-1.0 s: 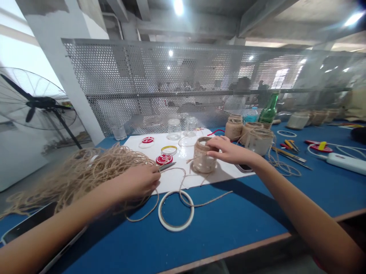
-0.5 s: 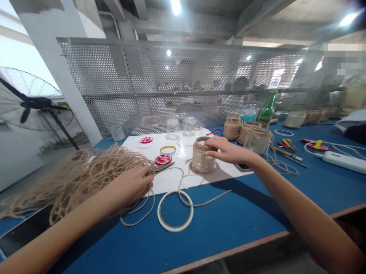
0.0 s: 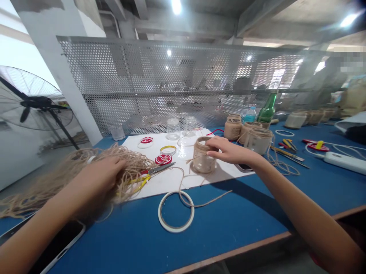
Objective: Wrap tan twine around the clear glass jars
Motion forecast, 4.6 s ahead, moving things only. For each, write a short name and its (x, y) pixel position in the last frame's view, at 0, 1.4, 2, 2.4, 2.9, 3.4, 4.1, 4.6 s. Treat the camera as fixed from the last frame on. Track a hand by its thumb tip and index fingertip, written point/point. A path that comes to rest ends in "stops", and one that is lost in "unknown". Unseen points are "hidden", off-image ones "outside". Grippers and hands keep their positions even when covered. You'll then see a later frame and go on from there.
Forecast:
red and yellow scissors: (148, 174) (148, 174) (147, 175) (146, 177) (142, 162) (155, 175) (173, 169) (173, 168)
pile of tan twine: (91, 174) (86, 176) (79, 174) stops
left hand: (114, 174)/(118, 175) (131, 177)/(132, 176) (142, 179)/(142, 177) (135, 179)/(132, 178) (140, 172)/(134, 174) (156, 189)/(154, 193) (178, 180)/(169, 186) (175, 177)/(170, 178)
right hand: (206, 153)/(212, 155) (208, 153)/(213, 155) (207, 154)/(211, 155) (207, 152)/(215, 154) (209, 149)/(216, 151) (211, 141)/(216, 146) (209, 144)/(216, 148) (208, 145)/(215, 149)

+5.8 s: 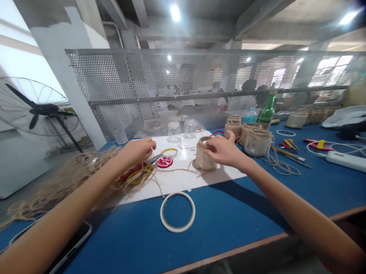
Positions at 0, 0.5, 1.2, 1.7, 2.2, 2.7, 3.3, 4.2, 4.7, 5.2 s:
white tape roll: (177, 212) (177, 212) (177, 212) (177, 212) (177, 212) (177, 212) (177, 212) (178, 195) (182, 190) (179, 187)
thin yellow tape roll: (169, 153) (173, 151) (185, 171) (188, 173) (189, 173) (188, 172) (155, 139) (165, 148) stops
left hand: (150, 150)/(153, 150) (169, 155)/(168, 155) (173, 172)/(177, 167) (172, 177)/(171, 178) (175, 180)/(179, 174) (174, 182)/(177, 178) (155, 144)/(153, 147) (176, 179)/(179, 181) (164, 184)/(169, 185) (174, 189)/(175, 175)
right hand: (208, 150)/(213, 153) (205, 147)/(204, 143) (183, 182)/(185, 188) (184, 181)/(187, 186) (184, 182)/(185, 187) (184, 184)/(184, 186) (195, 170)/(186, 165) (187, 200)/(189, 199) (192, 190)/(186, 202) (184, 201)/(189, 210)

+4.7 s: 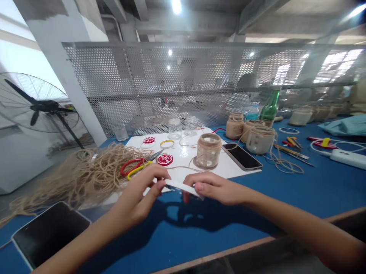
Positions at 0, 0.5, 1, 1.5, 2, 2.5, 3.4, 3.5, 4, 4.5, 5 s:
white tape roll: (183, 188) (180, 184) (178, 191) (174, 193) (177, 196) (175, 190) (190, 182) (189, 182) (189, 182) (190, 181) (188, 184)
left hand: (165, 182)/(170, 182) (175, 186)/(177, 173) (166, 180)/(162, 196) (160, 175)/(170, 185) (167, 192)/(162, 205) (159, 179)/(163, 181) (169, 194)/(173, 188) (169, 192)/(172, 190) (168, 188)/(171, 187) (165, 192)/(167, 190) (170, 203)/(176, 202)
right hand: (194, 188)/(187, 200) (186, 199)/(191, 208) (185, 206)/(181, 209) (186, 210)/(184, 213) (185, 209)/(184, 210) (190, 208)/(188, 217) (182, 206)/(187, 207) (181, 206)/(188, 206) (181, 206)/(187, 206) (182, 200)/(187, 202) (190, 199)/(192, 204)

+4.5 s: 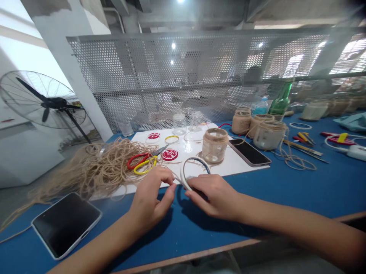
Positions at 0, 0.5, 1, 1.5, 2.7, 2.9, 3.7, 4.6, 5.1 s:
white tape roll: (196, 176) (194, 179) (187, 185) (182, 187) (181, 187) (184, 178) (176, 198) (179, 194) (179, 194)
short white tape strip: hidden (187, 195) (187, 200) (185, 198) (185, 201) (173, 200) (230, 132) (218, 128) hidden
left hand: (171, 185)/(173, 184) (177, 196)/(182, 196) (179, 216)/(183, 214) (175, 211)/(181, 211) (173, 218)/(176, 223) (162, 207)/(165, 214) (215, 153)/(224, 136) (209, 146)/(215, 131) (210, 145)/(212, 128)
right hand: (188, 194)/(193, 196) (196, 193)/(198, 198) (195, 194)/(193, 205) (192, 193)/(191, 205) (194, 182)/(197, 194) (197, 175)/(198, 186) (184, 223)/(194, 213) (229, 135)/(222, 130) (226, 143)/(222, 139)

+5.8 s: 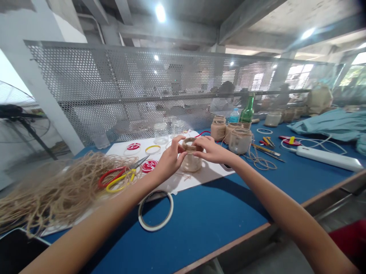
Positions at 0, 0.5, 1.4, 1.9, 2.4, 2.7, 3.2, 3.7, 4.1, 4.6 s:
left hand: (185, 154)/(186, 138) (184, 153)/(187, 142) (185, 153)/(187, 142) (175, 153)/(173, 153) (181, 155)/(179, 155) (182, 154)/(180, 156) (183, 155)/(182, 157) (183, 154)/(182, 157) (183, 154)/(181, 157) (182, 153)/(177, 156)

